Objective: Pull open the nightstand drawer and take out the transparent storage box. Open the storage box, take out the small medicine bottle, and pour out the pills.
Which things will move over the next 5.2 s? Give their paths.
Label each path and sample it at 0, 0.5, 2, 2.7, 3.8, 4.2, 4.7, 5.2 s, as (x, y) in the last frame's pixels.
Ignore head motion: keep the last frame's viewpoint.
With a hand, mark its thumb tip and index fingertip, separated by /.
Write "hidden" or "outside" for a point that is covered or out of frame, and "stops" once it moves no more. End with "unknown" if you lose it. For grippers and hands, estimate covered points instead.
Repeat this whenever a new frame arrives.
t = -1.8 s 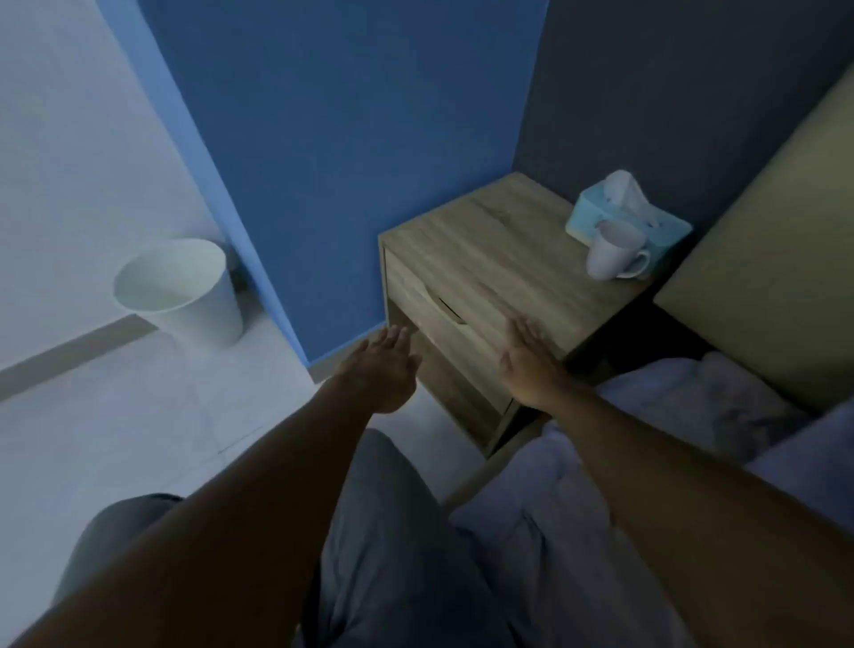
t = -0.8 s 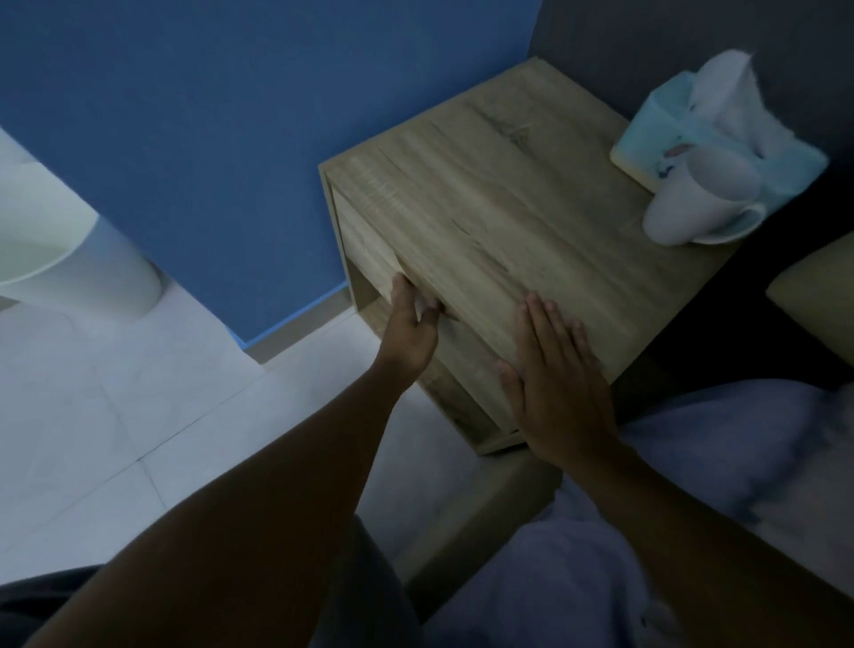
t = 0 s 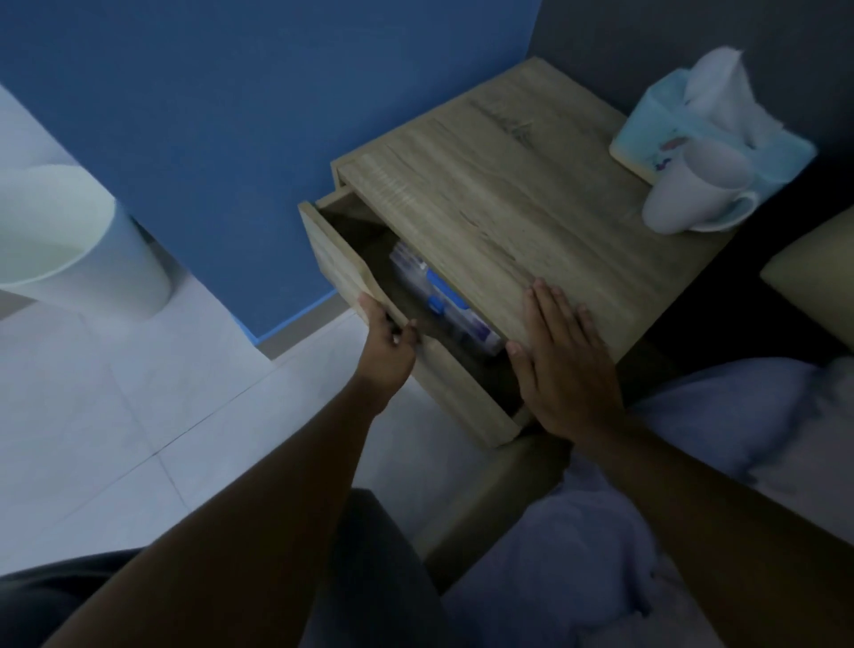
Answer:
wooden nightstand drawer: (407, 327) (372, 355) (394, 369) stops
clear storage box with blue handle: (444, 299) (444, 299) (391, 336) (357, 269) (411, 137) (399, 120) (396, 116) (384, 112)
left hand: (416, 325)/(369, 288) (370, 358)/(326, 319) (359, 301)/(339, 276) (297, 198)/(276, 193) (355, 91)/(355, 86) (381, 141)/(364, 146) (370, 156)/(362, 153) (370, 172)/(370, 147)
right hand: (516, 339)/(534, 290) (516, 341)/(532, 293) (452, 341)/(470, 347) (449, 279)/(474, 260) (499, 140)/(509, 136) (432, 160)/(490, 106) (416, 199)/(487, 111) (413, 194)/(476, 124)

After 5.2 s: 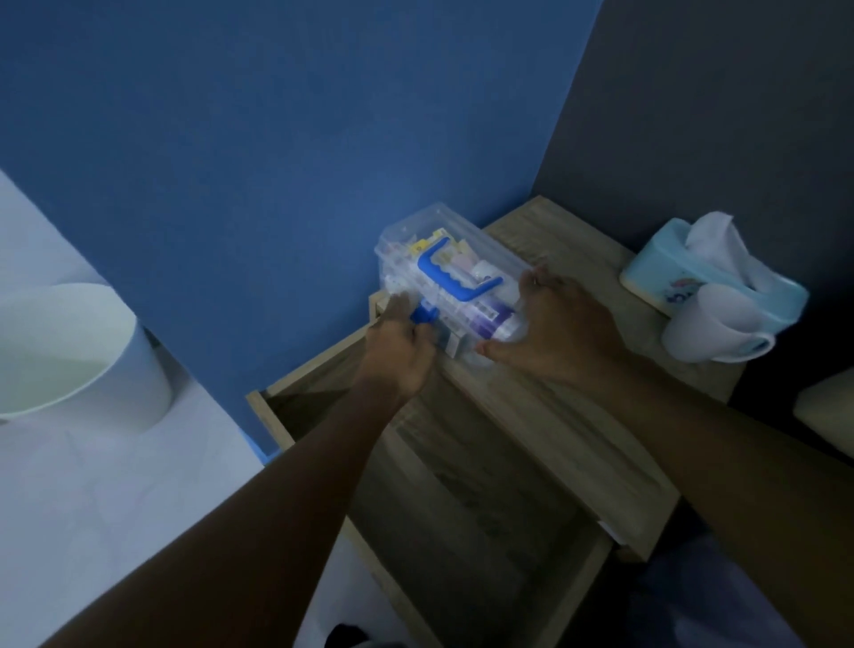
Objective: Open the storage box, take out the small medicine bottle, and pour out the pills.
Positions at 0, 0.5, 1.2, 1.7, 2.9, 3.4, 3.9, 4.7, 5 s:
small clear pill container: hidden hidden (463, 267) hidden (580, 271) (670, 319) (666, 349) (608, 377) (599, 368)
small round pink cap: hidden (463, 262) (463, 262) hidden (591, 256) (723, 315) (710, 345) (673, 411) (661, 407)
left hand: (423, 319)/(419, 292) (440, 340)/(424, 268) (422, 342)/(427, 267) (425, 334)/(425, 267) (563, 255)/(584, 268) (636, 284)/(678, 296) (643, 318)/(672, 336) (622, 382)/(602, 357) (605, 374)/(596, 357)
right hand: (469, 344)/(520, 276) (603, 206)/(595, 187) (556, 230)/(557, 202) (455, 263)/(448, 259) (595, 256)/(585, 258) (732, 304)/(682, 206) (693, 355)/(669, 313) (660, 413)/(675, 424) (651, 411)/(655, 402)

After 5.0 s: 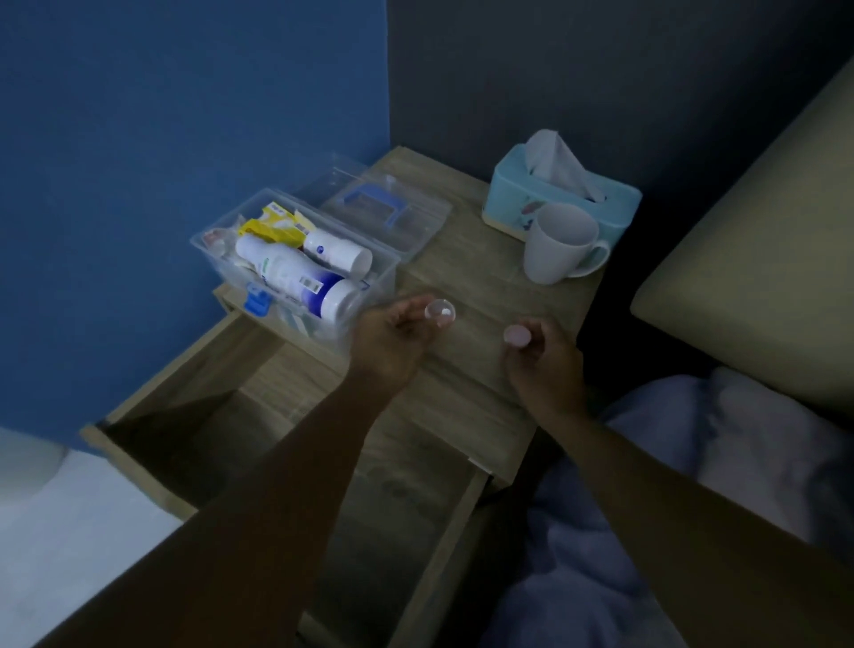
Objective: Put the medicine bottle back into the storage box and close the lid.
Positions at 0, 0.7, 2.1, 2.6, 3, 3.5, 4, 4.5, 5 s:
small clear pill container: (439, 313) (461, 319) stops
white mug: (560, 243) (560, 243) (551, 242) (509, 260) (503, 273) stops
left hand: (444, 317)/(439, 302) (467, 324)/(456, 298) (443, 380)/(410, 332) (444, 379)/(410, 332) (443, 379)/(411, 333) (443, 387)/(411, 334) (286, 384)/(271, 336) (285, 357)/(248, 276) (285, 365)/(249, 274)
right hand: (509, 341)/(513, 331) (495, 356)/(515, 308) (524, 240)/(570, 209) (485, 268)/(523, 222) (478, 284)/(517, 238) (477, 290)/(529, 224) (373, 248)/(389, 219) (420, 166)/(416, 202) (390, 142)/(415, 138)

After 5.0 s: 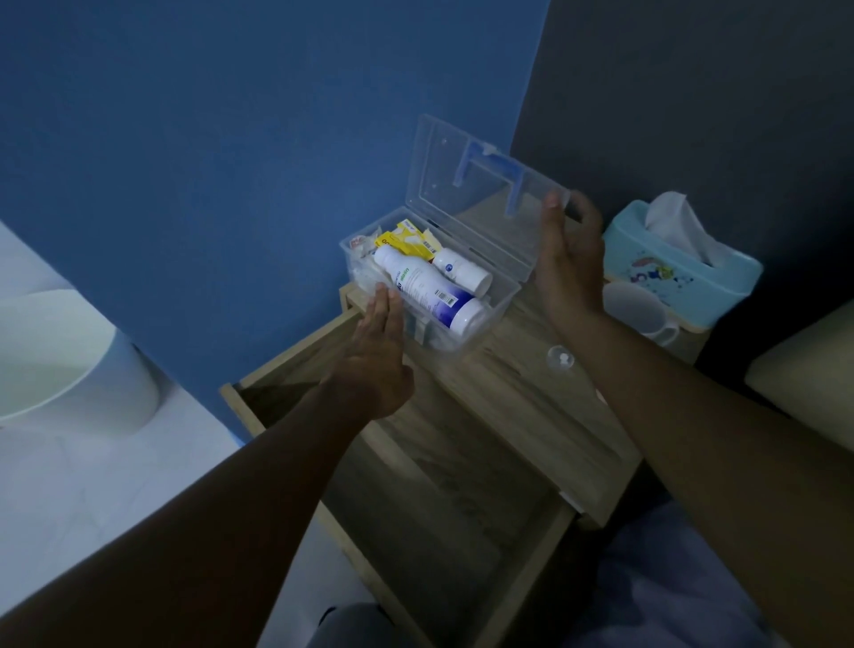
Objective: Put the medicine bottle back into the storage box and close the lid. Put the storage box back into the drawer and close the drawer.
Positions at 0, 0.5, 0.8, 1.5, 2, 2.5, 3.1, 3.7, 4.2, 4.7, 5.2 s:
clear storage box with blue handle: (430, 281) (424, 271) (423, 273) (426, 274) (428, 273) (431, 278) (414, 306) (390, 448) (403, 461) stops
left hand: (404, 370)/(392, 285) (402, 370)/(385, 298) (396, 350)/(382, 320) (394, 296)/(379, 283) (426, 381)/(406, 316) (355, 260)/(338, 254) (355, 258)/(337, 276) (310, 390)/(311, 418) (349, 417)/(345, 422) (347, 431)/(332, 404) (330, 508)/(257, 454)
right hand: (553, 198)/(563, 195) (447, 316)/(459, 300) (449, 322)/(447, 292) (453, 324)/(450, 294) (451, 323)/(448, 294) (487, 276)/(506, 253) (492, 294)/(506, 297) (480, 471)/(488, 452) (469, 485)/(485, 467) (467, 485)/(483, 459) (547, 469)/(543, 430)

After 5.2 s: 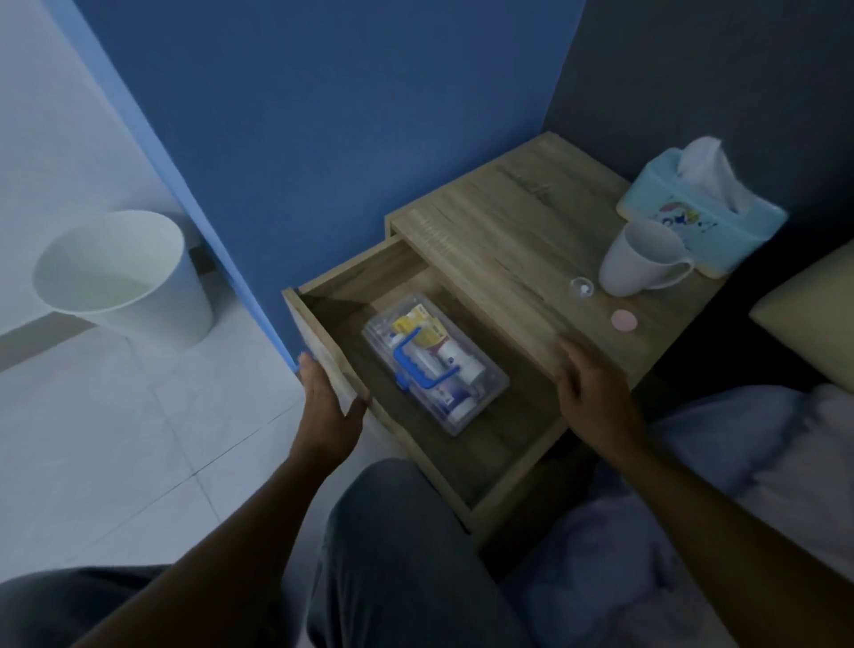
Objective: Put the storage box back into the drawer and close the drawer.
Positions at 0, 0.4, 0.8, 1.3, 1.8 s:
wooden nightstand drawer: (414, 381) (418, 377) (447, 349) (466, 336) (475, 333)
left hand: (375, 389)/(315, 343) (394, 385)/(365, 353) (446, 347)/(416, 319) (482, 318)/(438, 292) (481, 346)/(461, 310)

